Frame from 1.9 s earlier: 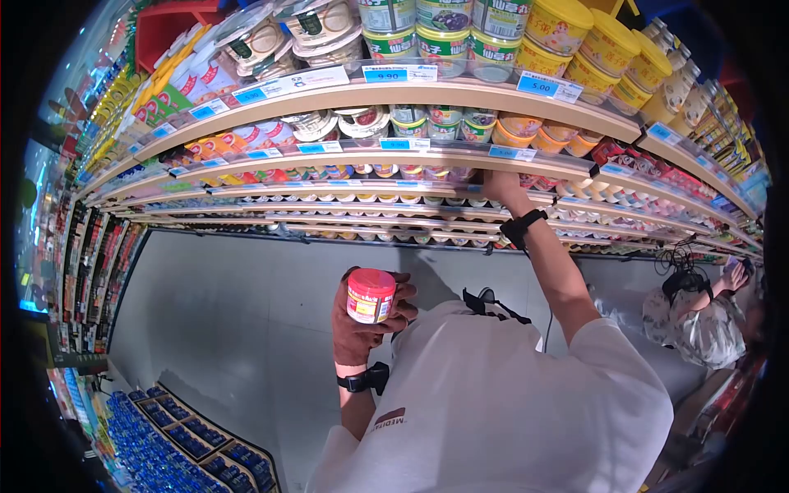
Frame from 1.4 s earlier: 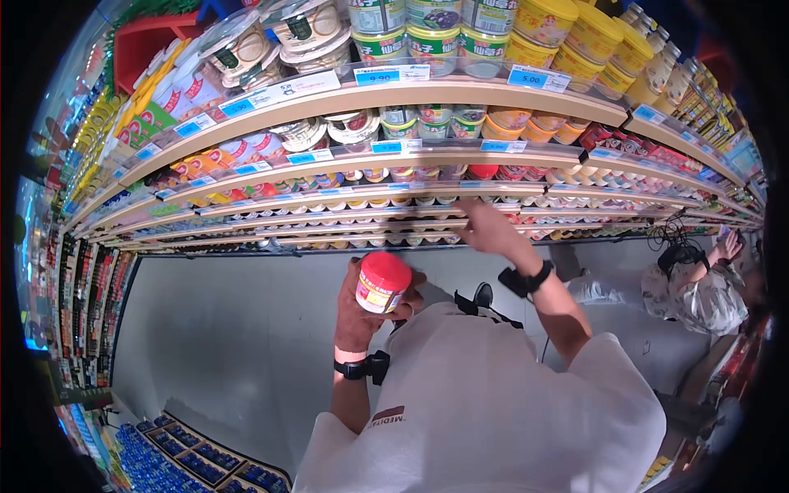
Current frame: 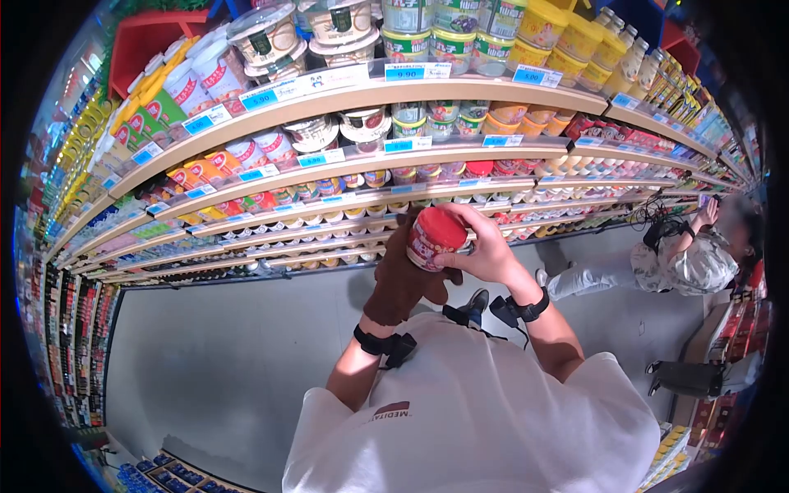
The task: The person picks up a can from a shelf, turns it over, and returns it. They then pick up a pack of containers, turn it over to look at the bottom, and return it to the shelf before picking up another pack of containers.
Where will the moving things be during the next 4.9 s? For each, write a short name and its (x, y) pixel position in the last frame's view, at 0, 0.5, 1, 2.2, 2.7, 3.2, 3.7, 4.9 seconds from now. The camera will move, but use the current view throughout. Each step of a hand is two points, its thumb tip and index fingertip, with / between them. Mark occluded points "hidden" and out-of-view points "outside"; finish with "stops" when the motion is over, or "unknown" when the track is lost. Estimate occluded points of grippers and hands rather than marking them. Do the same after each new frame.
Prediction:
red-lidded cup: (436, 238) (435, 217) (456, 219) (492, 175) (490, 169) (490, 168) (490, 168) hidden
brown cloth: (402, 274) (404, 258) (426, 260) (358, 286) (351, 289) (350, 286) (352, 283) (440, 264)
left hand: (452, 276)/(424, 218) (448, 236)/(435, 213) (456, 237)/(454, 214) (393, 289)/(394, 277) (378, 275)/(382, 272) (379, 274)/(381, 270) (379, 272)/(384, 267) (463, 248)/(466, 246)
right hand: (435, 264)/(440, 209) (441, 248)/(473, 191) (448, 232)/(474, 204) (474, 178)/(508, 170) (472, 168)/(506, 162) (469, 165)/(503, 156) (473, 161)/(494, 155) (532, 181)/(553, 160)

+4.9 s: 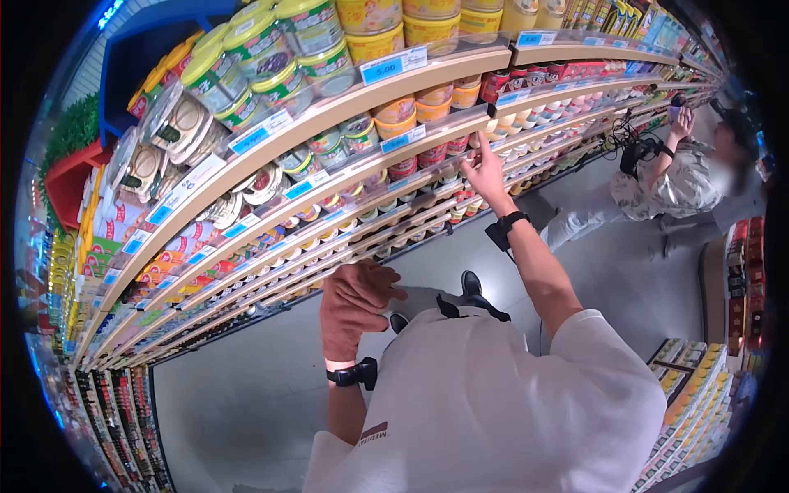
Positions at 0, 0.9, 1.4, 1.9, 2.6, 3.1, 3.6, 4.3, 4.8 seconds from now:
brown cloth: (356, 303) (417, 283) (418, 283) (420, 280) (425, 291) (438, 287) (435, 290) (445, 286) (445, 277)
left hand: (373, 283)/(382, 274) (423, 262)/(427, 253) (423, 260)/(425, 251) (424, 259)/(426, 248) (428, 265)/(434, 259) (443, 261)/(450, 255) (447, 270)/(439, 260) (443, 262)/(454, 250) (448, 251)/(459, 239)
right hand: (462, 162)/(480, 130) (450, 141)/(462, 133) (448, 142)/(461, 133) (451, 146)/(465, 138) (446, 139)/(460, 139) (444, 139)/(455, 134) (443, 139)/(454, 131) (449, 147)/(460, 143) (501, 160)/(505, 134)

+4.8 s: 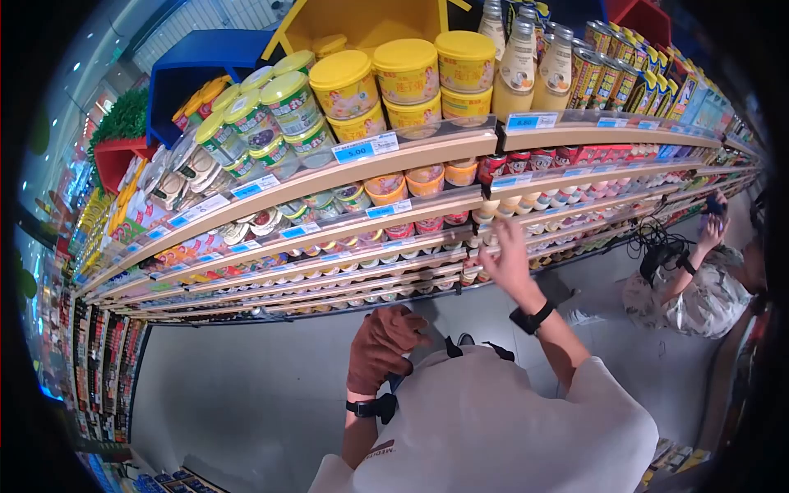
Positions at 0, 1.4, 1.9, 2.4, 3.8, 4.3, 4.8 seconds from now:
red cartoon milk can: (491, 169) (492, 169) (502, 171) (486, 242) (395, 296) (372, 317) (353, 338)
brown cloth: (383, 345) (370, 347) (366, 348) (376, 319) (374, 334) (354, 340) (327, 350)
left hand: (392, 324)/(409, 315) (374, 329)/(391, 319) (384, 335)/(398, 327) (399, 333)/(400, 322) (379, 337)/(375, 314) (379, 341)/(366, 319) (368, 355)/(355, 300)
right hand: (482, 246)/(491, 220) (481, 173)/(497, 147) (495, 183)/(516, 160) (500, 211)/(472, 230) (377, 325)/(353, 270) (365, 330)/(323, 287) (344, 363)/(324, 313)

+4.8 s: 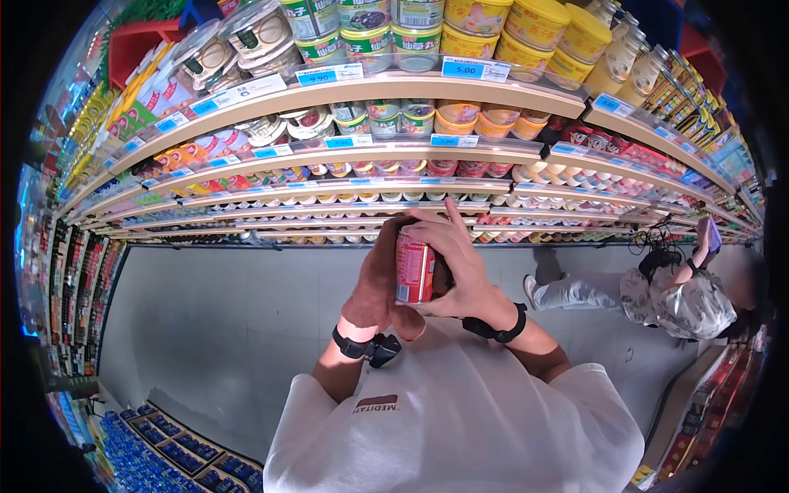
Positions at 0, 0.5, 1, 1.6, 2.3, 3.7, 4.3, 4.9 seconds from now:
red cartoon milk can: (414, 266) (412, 267) (409, 267) (421, 240) (420, 251) (397, 259) (414, 217) (410, 258)
brown cloth: (380, 277) (392, 264) (373, 267) (383, 264) (386, 270) (363, 277) (390, 273) (373, 269)
left hand: (436, 287)/(418, 225) (413, 242)/(405, 225) (437, 282)/(423, 205) (443, 280)/(433, 215) (431, 289)/(418, 216) (422, 283)/(402, 204) (432, 268)/(399, 220) (437, 294)/(410, 215)
right hand: (403, 294)/(410, 229) (425, 268)/(416, 217) (403, 294)/(406, 232) (417, 267)/(419, 206) (417, 276)/(407, 211) (402, 292)/(396, 219) (429, 237)/(414, 188) (410, 296)/(392, 230)

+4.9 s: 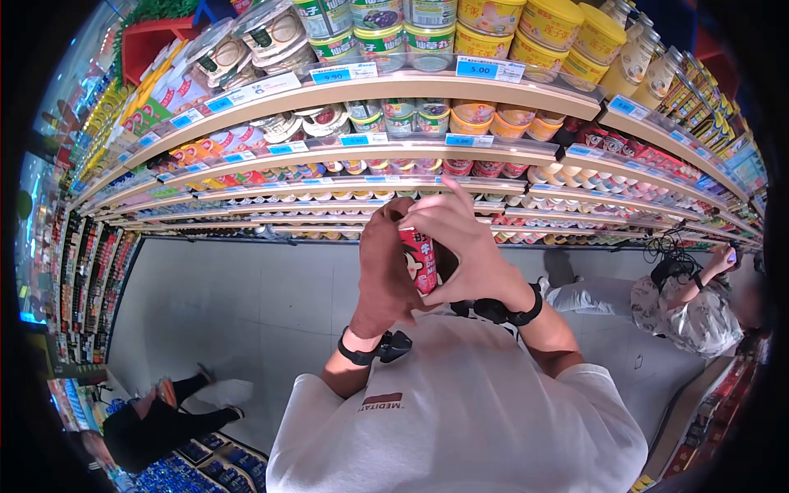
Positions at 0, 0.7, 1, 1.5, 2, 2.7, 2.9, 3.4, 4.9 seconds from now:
red cartoon milk can: (420, 258) (414, 256) (417, 239) (425, 247) (411, 252) (429, 221) (427, 212) (398, 258) (398, 242)
brown cloth: (383, 267) (378, 264) (388, 274) (394, 269) (374, 268) (388, 268) (394, 260) (371, 281) (370, 280)
left hand: (447, 294)/(422, 215) (432, 275)/(412, 216) (432, 285)/(417, 205) (440, 278)/(429, 215) (431, 275)/(433, 216) (418, 269)/(409, 215) (413, 264)/(418, 243) (410, 290)/(390, 242) (423, 271)/(414, 234)
right hand: (420, 295)/(404, 229) (415, 288)/(410, 221) (416, 263)/(418, 207) (426, 273)/(415, 214) (411, 286)/(416, 216) (439, 253)/(440, 193) (445, 251)/(433, 199) (401, 287)/(376, 234) (397, 276)/(406, 208)

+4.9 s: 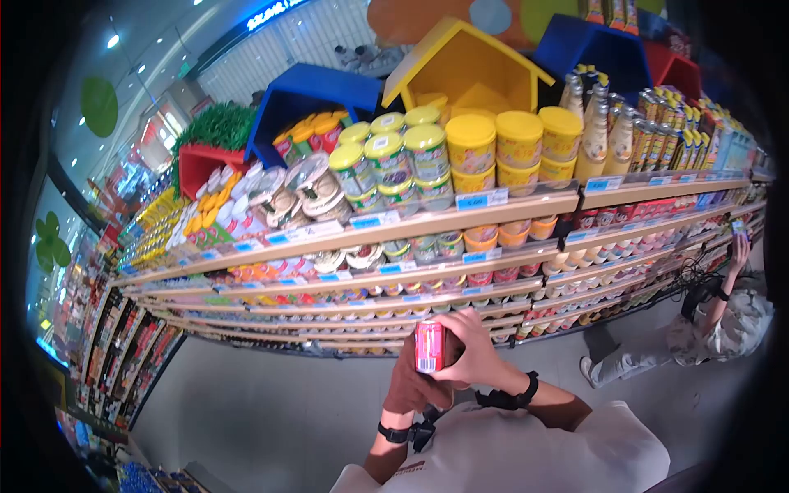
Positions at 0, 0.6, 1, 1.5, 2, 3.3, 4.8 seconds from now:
red cartoon milk can: (429, 346) (453, 351) (447, 342) (456, 330) (456, 350) (460, 333) (586, 233)
brown cloth: (409, 376) (426, 363) (427, 366) (435, 356) (430, 361) (436, 367) (427, 369)
left hand: (449, 365)/(442, 339) (473, 375)/(455, 323) (425, 318)/(455, 317) (455, 345)/(447, 328) (472, 378)/(458, 323) (472, 361)/(458, 326) (429, 342)/(434, 355)
right hand: (431, 373)/(432, 320) (458, 376)/(453, 324) (449, 368)/(453, 315) (464, 353)/(457, 309) (460, 374)/(447, 324) (457, 354)/(467, 308) (578, 242)/(605, 228)

